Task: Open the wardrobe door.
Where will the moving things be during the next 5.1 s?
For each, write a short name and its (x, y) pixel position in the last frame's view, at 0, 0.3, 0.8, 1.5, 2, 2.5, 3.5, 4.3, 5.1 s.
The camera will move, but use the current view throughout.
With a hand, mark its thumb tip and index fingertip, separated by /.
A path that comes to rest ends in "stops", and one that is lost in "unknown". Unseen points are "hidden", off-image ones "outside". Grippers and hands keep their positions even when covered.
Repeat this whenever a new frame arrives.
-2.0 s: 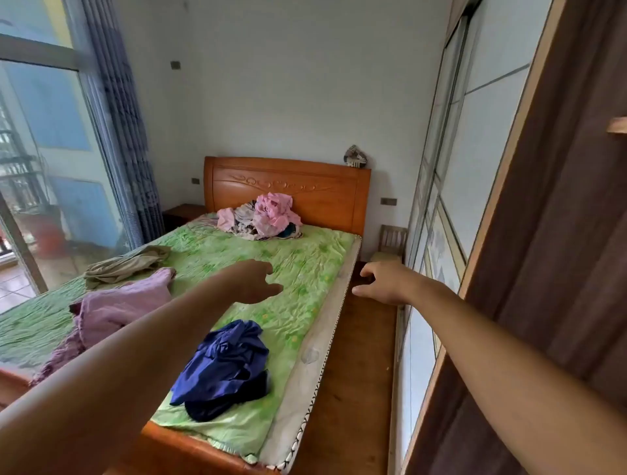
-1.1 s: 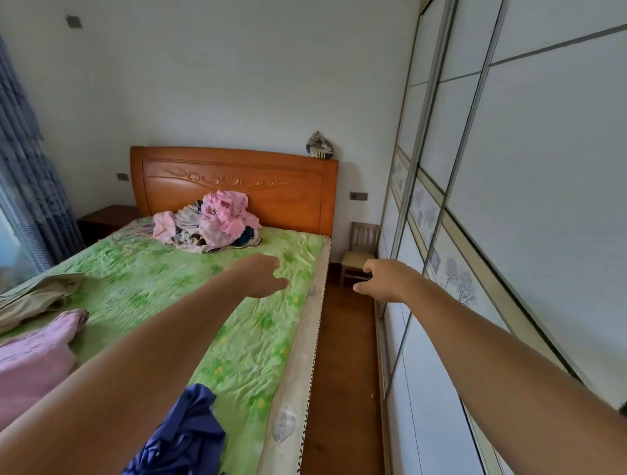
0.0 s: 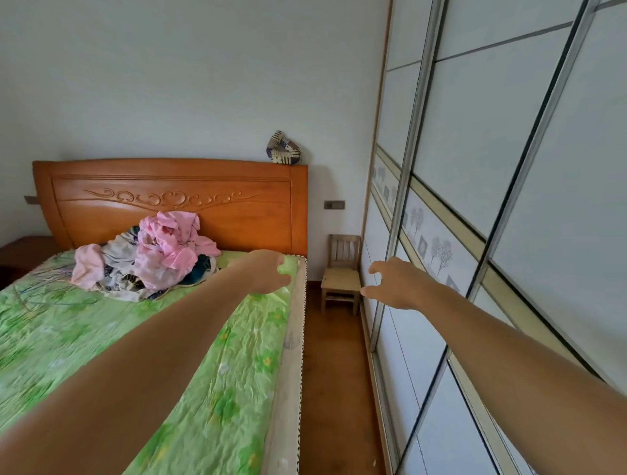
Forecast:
white sliding wardrobe door: (578, 235) (578, 235) (578, 235) (578, 235) (578, 235) outside (616, 230) (523, 165) (472, 143)
left hand: (291, 275)/(281, 255) (326, 258)/(318, 244) (383, 245)/(381, 234) (488, 363)/(506, 349) (621, 474)/outside outside outside outside (604, 69)/(609, 12)
right hand: (363, 288)/(369, 266) (378, 271)/(384, 252) (404, 257)/(417, 246) (512, 401)/(560, 405) outside outside unknown

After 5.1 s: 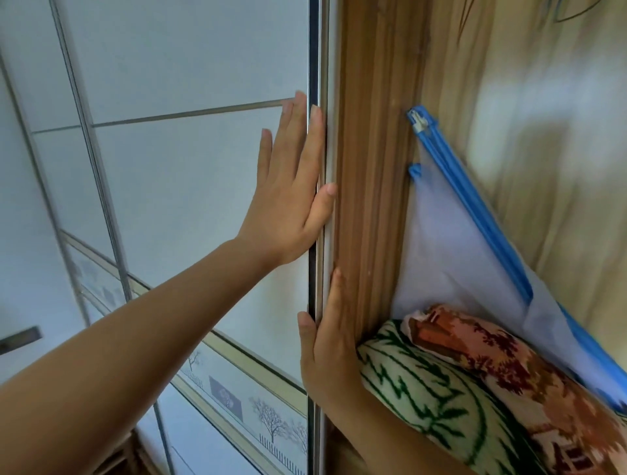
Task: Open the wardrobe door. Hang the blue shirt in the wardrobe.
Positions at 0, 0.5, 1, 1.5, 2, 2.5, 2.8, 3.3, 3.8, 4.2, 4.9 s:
white sliding wardrobe door: (206, 240) (207, 239) (211, 288) (211, 288) (211, 288) hidden hidden hidden hidden hidden hidden
left hand: (328, 171)/(307, 110) (328, 214)/(306, 144) outside/(154, 456) outside unknown
right hand: (304, 308)/(335, 270) (307, 327)/(338, 268) outside/(302, 445) outside outside unknown

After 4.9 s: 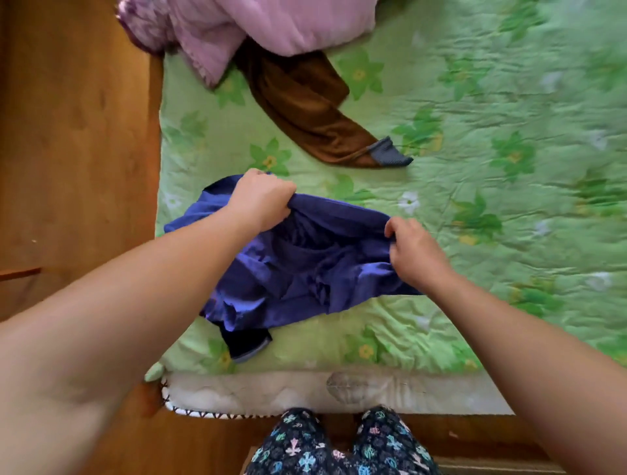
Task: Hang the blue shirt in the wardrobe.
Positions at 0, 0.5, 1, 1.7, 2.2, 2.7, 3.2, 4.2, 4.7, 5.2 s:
blue short-sleeved shirt: (304, 260) (254, 227) hidden hidden hidden hidden hidden hidden hidden hidden
left hand: (280, 206)/(279, 200) outside unknown
right hand: (398, 244)/(388, 234) (550, 22)/outside unknown

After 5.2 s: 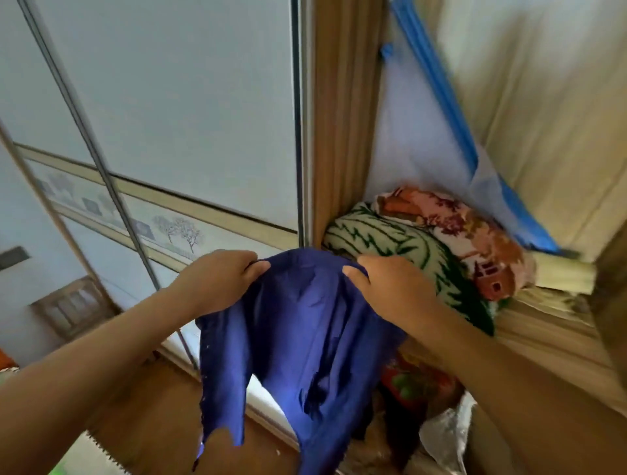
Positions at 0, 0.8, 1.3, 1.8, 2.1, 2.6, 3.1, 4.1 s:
blue short-sleeved shirt: (299, 343) (559, 253) (580, 82) (550, 63) (478, 193) (450, 269) (562, 161) (562, 161)
left hand: (267, 261)/(243, 279) (472, 119)/(437, 137) (485, 3)/(446, 25) outside/(430, 7) (418, 134)/(400, 147) (406, 209)/(395, 210) (471, 52)/(457, 59) outside
right hand: (345, 265)/(371, 282) (618, 127)/outside outside outside (528, 139)/(534, 162) (479, 223)/(485, 224) (558, 42)/(566, 55) outside

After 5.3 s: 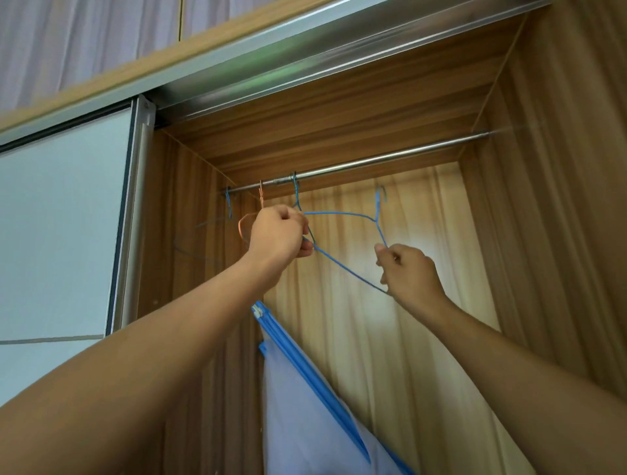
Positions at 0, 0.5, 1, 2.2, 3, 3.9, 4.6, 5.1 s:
blue wire hanger: (358, 240) (386, 323) (356, 419) outside outside (365, 461) (396, 470) (374, 352)
left hand: (292, 219)/(305, 227) (363, 349)/(361, 344) (342, 367)/(341, 350) outside outside outside (270, 441)/(275, 451) (355, 370)/(365, 374)
right hand: (381, 244)/(381, 264) (387, 309)/(381, 301) (368, 370)/(354, 367) outside (347, 448)/(352, 450) (382, 412)/(391, 423) (413, 424)/(422, 432) (391, 362)/(402, 371)

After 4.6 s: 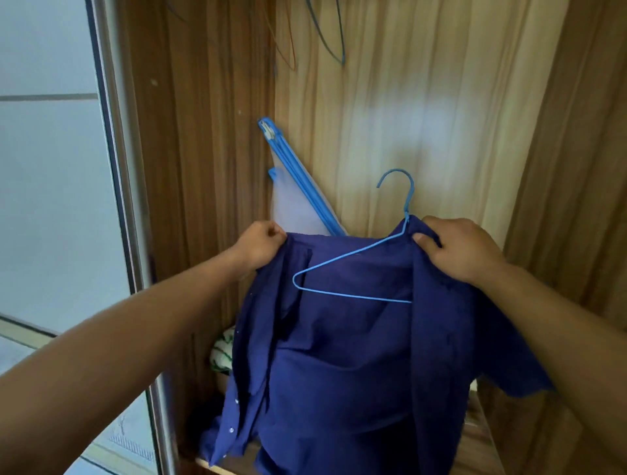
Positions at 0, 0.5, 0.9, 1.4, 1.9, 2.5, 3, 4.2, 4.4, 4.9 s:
blue short-sleeved shirt: (362, 357) (382, 306) (412, 258) (446, 192) (504, 158) (583, 78) (600, 69) (575, 144) stops
blue wire hanger: (392, 264) (404, 159) (424, 111) (464, 46) outside outside outside outside outside hidden
left hand: (282, 234)/(286, 242) (377, 179)/(386, 183) (375, 152)/(397, 145) (432, 95)/(448, 87) (532, 52)/(512, 41) outside outside (511, 116)/(521, 112) (452, 177)/(453, 175) (372, 268)/(367, 268)
right hand: (417, 235)/(423, 242) (417, 175)/(425, 185) (437, 150)/(458, 156) (548, 84)/(543, 81) (611, 10)/(615, 5) outside outside (542, 113)/(535, 115) (494, 171)/(497, 170) (451, 276)/(459, 274)

